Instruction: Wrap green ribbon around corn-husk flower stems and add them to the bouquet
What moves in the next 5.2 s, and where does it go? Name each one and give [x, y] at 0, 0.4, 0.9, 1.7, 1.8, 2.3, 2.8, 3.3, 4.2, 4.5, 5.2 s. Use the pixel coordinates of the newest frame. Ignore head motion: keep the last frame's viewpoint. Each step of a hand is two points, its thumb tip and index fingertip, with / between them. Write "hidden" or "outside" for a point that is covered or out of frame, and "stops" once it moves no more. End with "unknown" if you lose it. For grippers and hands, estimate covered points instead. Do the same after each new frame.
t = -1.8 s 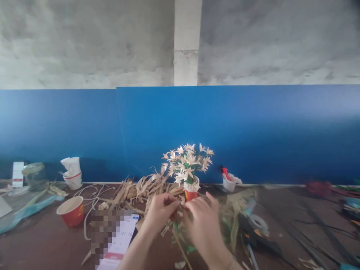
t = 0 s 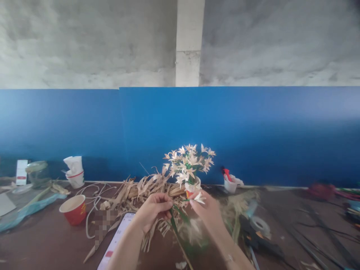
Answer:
bunch of corn-husk flowers with green stems: [184, 221] [186, 222] [185, 219] [185, 215] [185, 217] [184, 211] [184, 215] [185, 218] [182, 212] [183, 212] [200, 239]
green ribbon: [173, 222] [176, 222] [175, 224] [177, 223] [179, 223] [177, 222] [181, 222] [181, 222] [182, 206] [182, 206] [187, 232]
left hand: [176, 204]/[171, 205] [179, 204]/[174, 206] [179, 203]/[175, 206] [181, 208]/[182, 205] [183, 211]/[182, 208] [179, 205]/[178, 208] [183, 208]/[181, 206] [183, 206]/[178, 211] [184, 201]/[180, 207] [185, 202]/[179, 206] [187, 220]/[183, 220]
right hand: [189, 201]/[191, 203] [187, 205]/[189, 205] [186, 209]/[184, 205] [187, 210]/[183, 212] [185, 214]/[182, 215] [186, 211]/[183, 201] [187, 209]/[183, 210] [185, 214]/[183, 209] [189, 208]/[184, 210] [188, 207]/[183, 211] [190, 227]/[188, 232]

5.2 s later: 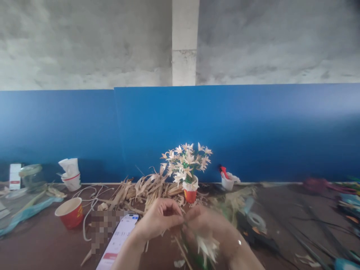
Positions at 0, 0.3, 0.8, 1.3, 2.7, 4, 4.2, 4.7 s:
bunch of corn-husk flowers with green stems: [197, 237] [185, 211] [181, 208] [184, 218] [188, 227] [186, 225] [195, 235] [181, 212]
green ribbon: [184, 231] [181, 218] [181, 203] [181, 219] [179, 222] [179, 223] [181, 227] [178, 222]
left hand: [184, 219]/[180, 219] [182, 203]/[178, 208] [184, 205]/[178, 206] [182, 207]/[179, 207] [180, 204]/[177, 208] [182, 204]/[178, 209] [183, 209]/[178, 214] [180, 202]/[175, 209]
right hand: [188, 225]/[185, 231] [187, 211]/[183, 206] [187, 204]/[183, 209] [184, 210]/[182, 213] [181, 214]/[181, 218] [180, 211]/[182, 216] [184, 217]/[185, 226] [184, 208]/[181, 213]

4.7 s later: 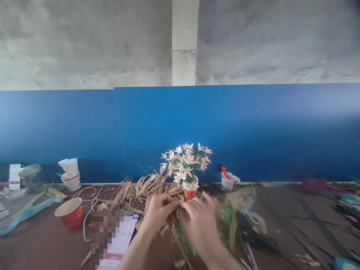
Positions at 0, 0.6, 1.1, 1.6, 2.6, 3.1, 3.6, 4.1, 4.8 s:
bunch of corn-husk flowers with green stems: [181, 211] [179, 210] [181, 213] [181, 216] [181, 210] [192, 233] [196, 239] [182, 212] [181, 211]
green ribbon: [178, 222] [178, 203] [178, 218] [177, 219] [177, 219] [178, 215] [179, 224] [178, 221] [179, 208]
right hand: [184, 208]/[181, 212] [186, 203]/[181, 206] [183, 207]/[180, 211] [180, 210]/[178, 209] [188, 203]/[183, 208] [181, 208]/[185, 218] [182, 217]/[181, 226] [185, 211]/[182, 209] [189, 205]/[185, 212]

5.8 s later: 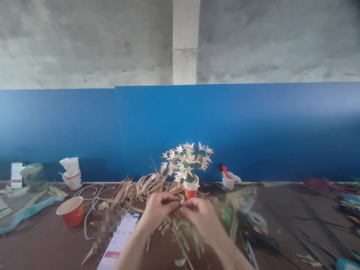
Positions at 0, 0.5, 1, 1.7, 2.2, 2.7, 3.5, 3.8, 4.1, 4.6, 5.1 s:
bunch of corn-husk flowers with green stems: [183, 216] [185, 221] [180, 209] [193, 234] [186, 240] [185, 232] [187, 228] [186, 226] [184, 228] [181, 234] [177, 208]
green ribbon: [177, 218] [178, 217] [179, 204] [180, 218] [174, 224] [171, 218] [175, 214] [175, 212] [177, 215] [176, 218] [174, 216]
left hand: [181, 203]/[180, 203] [182, 204]/[178, 208] [183, 204]/[176, 204] [181, 205]/[177, 207] [179, 211]/[174, 212] [174, 205]/[170, 208] [174, 202]/[170, 205] [173, 198]/[170, 203] [173, 199]/[169, 202] [173, 203]/[170, 205] [176, 195]/[171, 202]

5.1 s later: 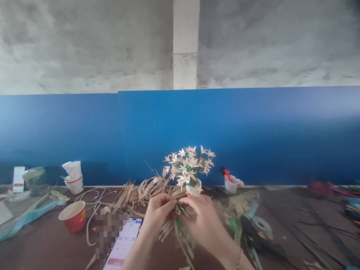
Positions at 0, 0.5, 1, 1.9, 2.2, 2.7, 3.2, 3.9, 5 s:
bunch of corn-husk flowers with green stems: [181, 213] [181, 214] [187, 229] [180, 215] [189, 233] [179, 211] [180, 210] [184, 221] [180, 210]
green ribbon: [177, 221] [178, 219] [177, 221] [179, 218] [178, 222] [178, 209] [179, 205] [180, 215] [179, 202]
left hand: [179, 200]/[174, 207] [180, 201]/[174, 208] [179, 210]/[175, 211] [179, 203]/[175, 206] [181, 213]/[176, 215] [179, 200]/[175, 207] [180, 201]/[175, 205] stops
right hand: [182, 214]/[178, 205] [185, 207]/[181, 212] [180, 216]/[179, 219] [183, 207]/[180, 210] [181, 219]/[180, 223] [184, 208]/[181, 210] [185, 203]/[182, 208] [180, 210]/[178, 213] [188, 203]/[183, 206]

